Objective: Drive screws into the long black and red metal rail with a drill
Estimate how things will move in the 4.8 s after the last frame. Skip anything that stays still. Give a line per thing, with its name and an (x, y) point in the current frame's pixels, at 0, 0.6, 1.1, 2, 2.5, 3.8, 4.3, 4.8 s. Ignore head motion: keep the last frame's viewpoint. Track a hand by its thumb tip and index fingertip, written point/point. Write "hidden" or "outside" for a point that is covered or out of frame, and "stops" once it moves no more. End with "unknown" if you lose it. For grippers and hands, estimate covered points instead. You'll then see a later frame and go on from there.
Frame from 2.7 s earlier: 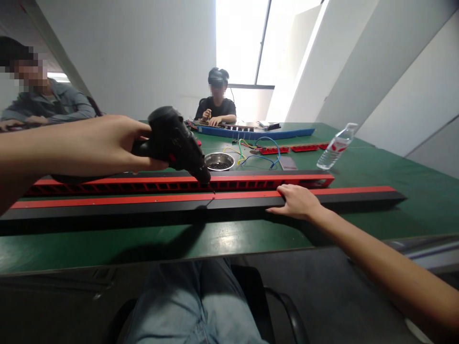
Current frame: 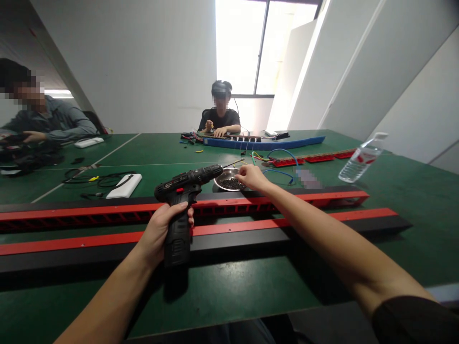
black cordless drill: (181, 203) (179, 201) (180, 200) (171, 210) (173, 217) stops
left hand: (191, 203)/(190, 209) (189, 204)/(189, 208) (190, 205)/(189, 208) (181, 217)/(180, 215) (183, 221)/(182, 221) stops
right hand: (236, 176)/(239, 179) (231, 190)/(229, 187) (231, 180)/(230, 181) (248, 183)/(250, 192) (250, 184)/(254, 192) (250, 184)/(254, 197) stops

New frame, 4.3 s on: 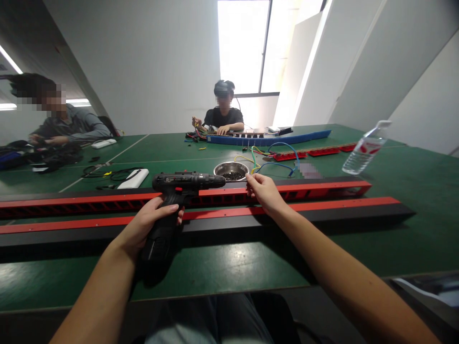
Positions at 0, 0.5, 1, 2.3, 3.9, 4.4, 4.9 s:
small dark screw: (246, 179) (245, 179) (245, 179) (246, 178) (223, 213) stops
right hand: (244, 173)/(249, 186) (243, 173)/(248, 186) (243, 174)/(247, 187) (243, 174)/(248, 187) (226, 209)/(227, 216) (229, 209)/(227, 216) (236, 207)/(223, 205)

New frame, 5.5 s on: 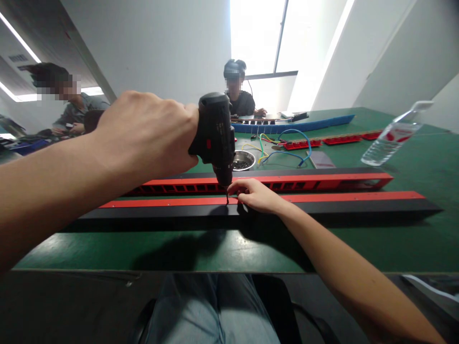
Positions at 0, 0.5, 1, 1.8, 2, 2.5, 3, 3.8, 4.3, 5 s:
black cordless drill: (214, 134) (209, 135) (197, 153) (182, 175) (187, 174) (193, 183) (190, 184) (178, 177) (178, 179) (181, 179)
left hand: (205, 149)/(186, 131) (199, 156)/(189, 136) unknown
right hand: (242, 199)/(227, 195) (257, 198)/(262, 203) (301, 221)/(308, 199) (245, 226)/(258, 203) (243, 226)/(255, 203) (237, 227)/(249, 202) (267, 161)/(267, 177) (236, 157)/(240, 158) (235, 169)/(236, 170) (241, 160)/(243, 166)

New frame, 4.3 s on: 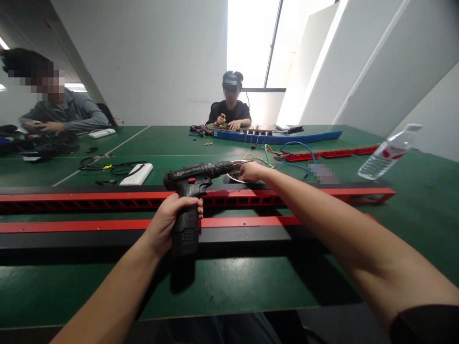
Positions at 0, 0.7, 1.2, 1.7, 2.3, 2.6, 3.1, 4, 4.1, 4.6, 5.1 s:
small dark screw: hidden (259, 172) (265, 169) (266, 169) (265, 170) (264, 170) (263, 171) (264, 170) (264, 170) (265, 170) (268, 167)
left hand: (200, 200)/(200, 200) (203, 205)/(203, 202) (206, 206)/(203, 203) (205, 206)/(201, 202) (206, 206)/(202, 202) (206, 207)/(201, 202) (207, 208)/(203, 202) (207, 208)/(200, 202) (207, 208)/(201, 202) (206, 208)/(201, 202) (201, 211)/(197, 199)
right hand: (240, 181)/(240, 181) (255, 173)/(255, 179) (261, 165)/(262, 176) (261, 166)/(263, 176) (260, 167)/(263, 176) (259, 166)/(263, 178) (259, 166)/(263, 178) (259, 166)/(263, 178) (259, 166)/(263, 178) (259, 166)/(263, 178) (264, 163)/(264, 173)

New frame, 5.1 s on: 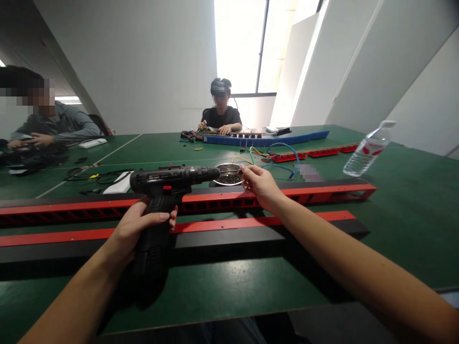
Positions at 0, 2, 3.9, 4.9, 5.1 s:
black cordless drill: (161, 200) (210, 146) (135, 185) (165, 201) (164, 198)
long black and red metal rail: (184, 238) (184, 238) (168, 239) (174, 237) (174, 237)
small dark screw: (241, 169) (222, 232) (202, 231) hidden hidden
left hand: (173, 216)/(173, 204) (198, 184)/(173, 149) (153, 202)/(147, 193) (172, 204)/(174, 211) (171, 203)/(175, 208)
right hand: (239, 165)/(243, 175) (227, 215)/(223, 226) (259, 250)/(273, 225) (238, 157)/(244, 175) (234, 158)/(238, 169)

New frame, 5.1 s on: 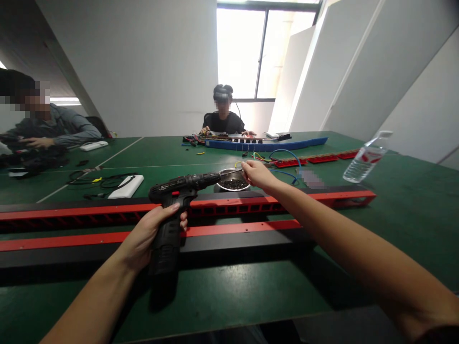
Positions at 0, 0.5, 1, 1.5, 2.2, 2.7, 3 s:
small dark screw: hidden hidden hidden (238, 174) (253, 186) stops
left hand: (181, 209)/(185, 214) (178, 207)/(183, 212) (180, 209)/(184, 213) (179, 209)/(183, 212) (183, 214)/(184, 216) (184, 216)/(185, 218) (186, 217)/(186, 218)
right hand: (240, 164)/(243, 175) (232, 184)/(235, 181) (236, 185)/(236, 184) (238, 176)/(241, 179) (251, 186)/(253, 192) (259, 183)/(260, 183) (258, 185)/(258, 185)

